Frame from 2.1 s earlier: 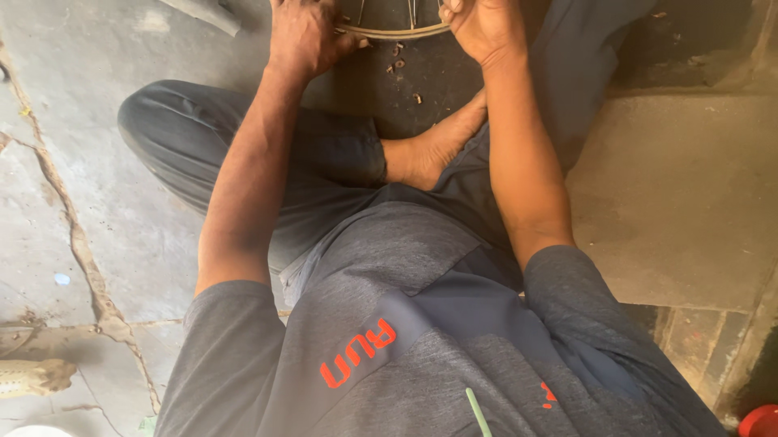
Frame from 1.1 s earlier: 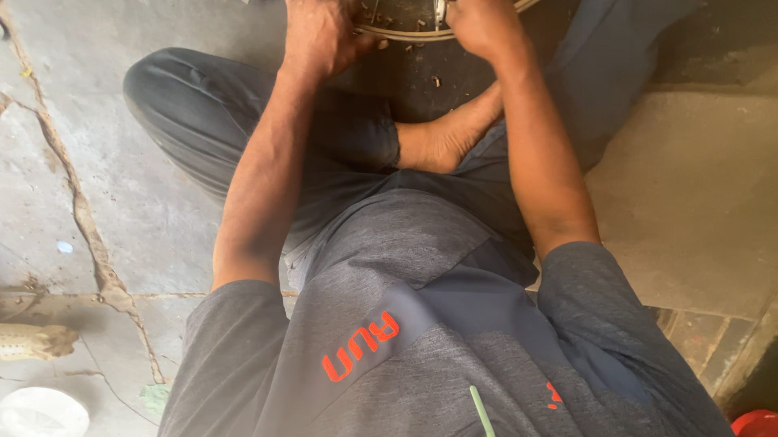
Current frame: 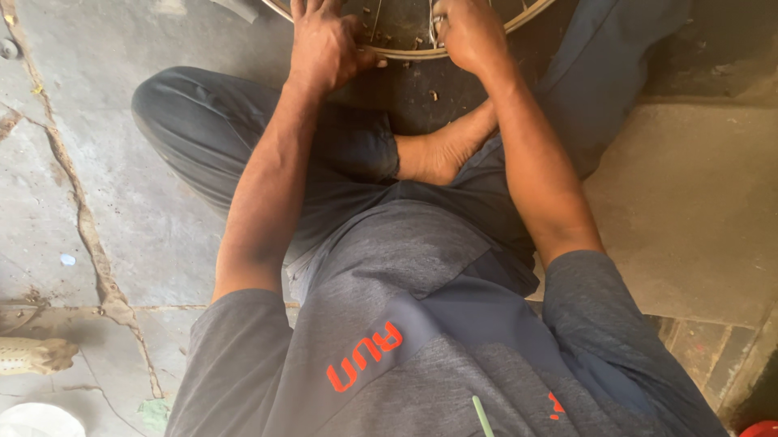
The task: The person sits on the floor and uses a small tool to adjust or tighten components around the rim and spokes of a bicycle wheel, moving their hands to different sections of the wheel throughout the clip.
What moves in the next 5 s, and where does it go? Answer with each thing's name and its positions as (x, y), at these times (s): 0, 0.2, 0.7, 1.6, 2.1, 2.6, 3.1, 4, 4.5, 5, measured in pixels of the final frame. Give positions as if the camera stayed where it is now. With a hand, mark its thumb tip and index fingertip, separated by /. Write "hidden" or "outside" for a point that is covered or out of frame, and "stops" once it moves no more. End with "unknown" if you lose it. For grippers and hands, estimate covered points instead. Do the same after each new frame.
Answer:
spoked bicycle wheel with orange reflector: (406, 24) (404, 28) outside outside outside outside outside outside outside outside
small round metal spoke wrench: (435, 29) (438, 27) outside (424, 30) hidden hidden hidden (430, 40) (432, 39) hidden
left hand: (378, 57)/(359, 34) (377, 61)/(367, 30) (383, 54)/(361, 12) unknown
right hand: (435, 25)/(435, 18) (439, 10)/(445, 11) outside (421, 22)/(434, 22) (434, 18)/(439, 18) (427, 11)/(427, 4) (403, 8)/(411, 10) (426, 45)/(433, 28) (439, 35)/(434, 21) (436, 39)/(443, 29)

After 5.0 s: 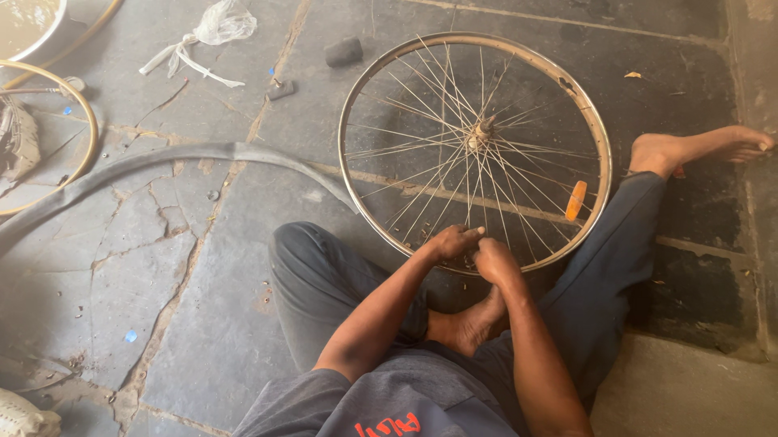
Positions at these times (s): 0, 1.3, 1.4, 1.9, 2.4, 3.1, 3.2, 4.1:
spoked bicycle wheel with orange reflector: (477, 146) (472, 141) (471, 141) (473, 141) (478, 144) (492, 149) (490, 147) (476, 145)
left hand: (481, 229)/(475, 244) (471, 226)/(472, 235) (471, 225)/(471, 238) (465, 221)/(467, 228) (466, 223)/(467, 227) (465, 239)/(463, 240) (466, 258)/(464, 250) (465, 256)/(460, 261)

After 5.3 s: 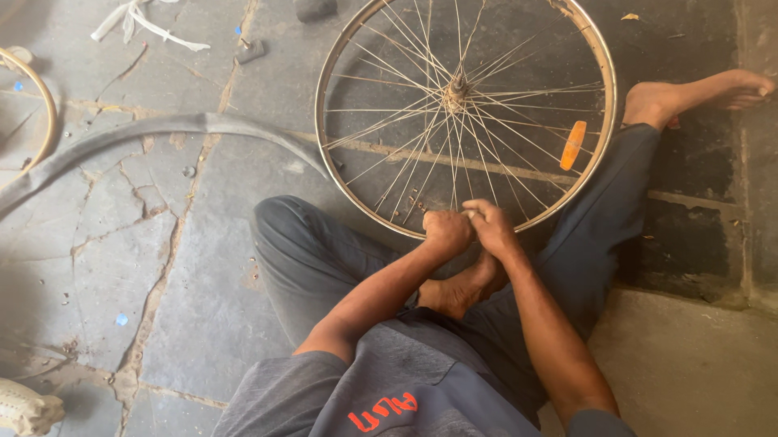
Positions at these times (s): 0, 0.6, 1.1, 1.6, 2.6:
left hand: (468, 232)/(458, 228) (467, 233)/(465, 231) (473, 231)/(472, 231) (450, 201)/(454, 197) (463, 202)/(465, 204)
right hand: (470, 213)/(463, 203) (474, 209)/(474, 192) (470, 223)/(464, 218) (541, 190)/(515, 187) (489, 203)/(479, 197)

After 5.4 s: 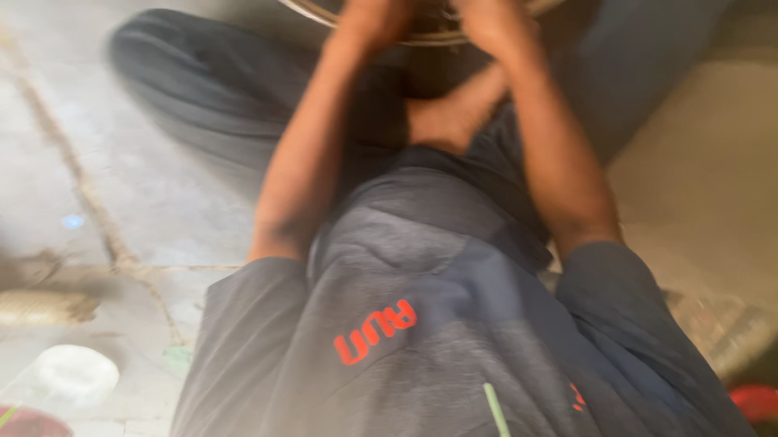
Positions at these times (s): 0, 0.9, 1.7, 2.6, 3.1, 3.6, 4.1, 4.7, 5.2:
spoked bicycle wheel with orange reflector: (425, 19) outside outside outside outside outside outside outside outside
small round metal spoke wrench: (450, 12) (430, 9) (416, 7) (403, 11) (396, 14) (388, 16) (384, 9) (388, 22) outside
left hand: (405, 15)/(396, 7) (415, 7)/outside outside (404, 16)/outside (352, 22)/(367, 30) (375, 28)/(370, 16) (364, 22)/(350, 12) (346, 13)/(354, 14) outside
right hand: (464, 4)/(462, 8) outside (413, 15)/(419, 15) (409, 4)/outside (390, 10)/outside (377, 9)/(387, 10) (388, 5)/(396, 10) (380, 1)/(379, 16) outside

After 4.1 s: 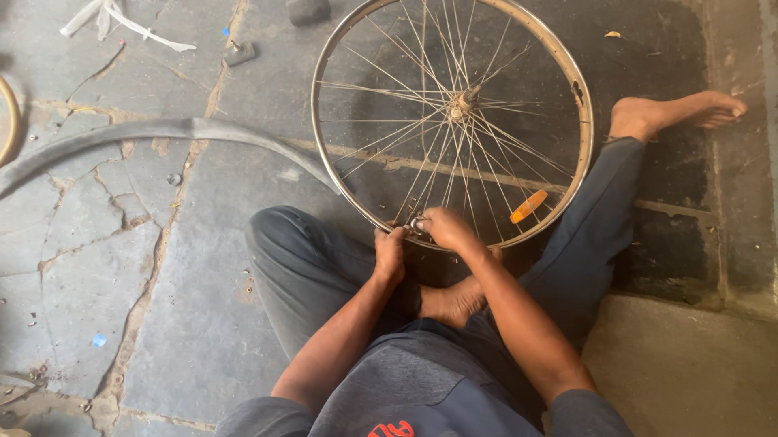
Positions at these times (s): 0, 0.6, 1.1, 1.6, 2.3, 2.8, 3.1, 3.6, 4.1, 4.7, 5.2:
spoked bicycle wheel with orange reflector: (456, 113) (463, 113) (470, 227) (465, 225) (469, 225) (468, 220) (454, 196) (459, 181) (452, 166) (485, 120) (492, 122)
left hand: (404, 228)/(396, 221) (396, 220)/(399, 223) (384, 211)/(399, 209) (386, 204)/(397, 204) (389, 204)/(398, 206) (399, 206)/(396, 203) (408, 220)/(396, 211) (412, 224)/(397, 211) (405, 222)/(393, 209) (405, 210)/(397, 212) (405, 211)/(397, 211)
right hand: (421, 223)/(425, 227) (417, 220)/(414, 228) (440, 212)/(437, 220) (432, 204)/(427, 222) (418, 211)/(424, 220) (414, 198)/(425, 203) (410, 205)/(424, 217) (410, 214)/(428, 221) (407, 214)/(421, 226) (427, 218)/(427, 210) (424, 215)/(426, 211)

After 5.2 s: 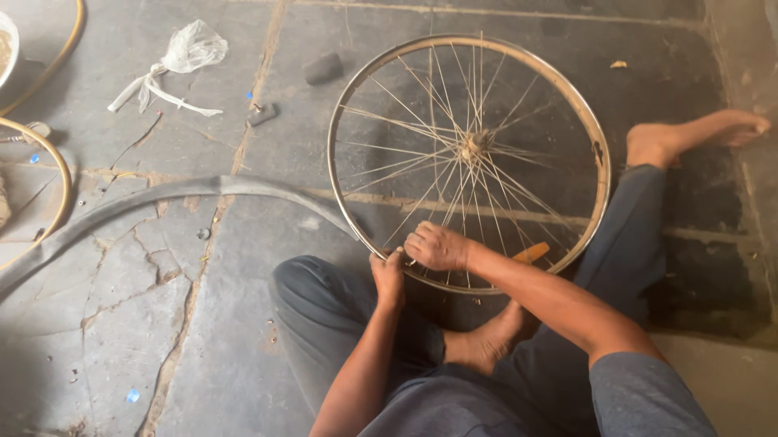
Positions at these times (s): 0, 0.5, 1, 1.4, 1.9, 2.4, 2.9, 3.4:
spoked bicycle wheel with orange reflector: (472, 155) (469, 159) (468, 155) (454, 156) (446, 157) (440, 150) (438, 273) (434, 273)
small round metal spoke wrench: (408, 259) (405, 255) (402, 253) (403, 262) (408, 262) (456, 245) (460, 270) (450, 272)
left hand: (397, 249)/(390, 251) (384, 248)/(385, 254) (401, 257)/(392, 251) (390, 251)/(395, 254) (382, 244)/(392, 255) (375, 237)/(385, 242) (390, 252)/(393, 256) (393, 253)/(395, 259)
right hand: (414, 252)/(416, 247) (410, 254)/(413, 252) (417, 267)/(413, 256) (412, 260)/(414, 252) (407, 252)/(403, 252) (459, 232)/(455, 229) (471, 261)/(466, 270) (457, 260)/(454, 267)

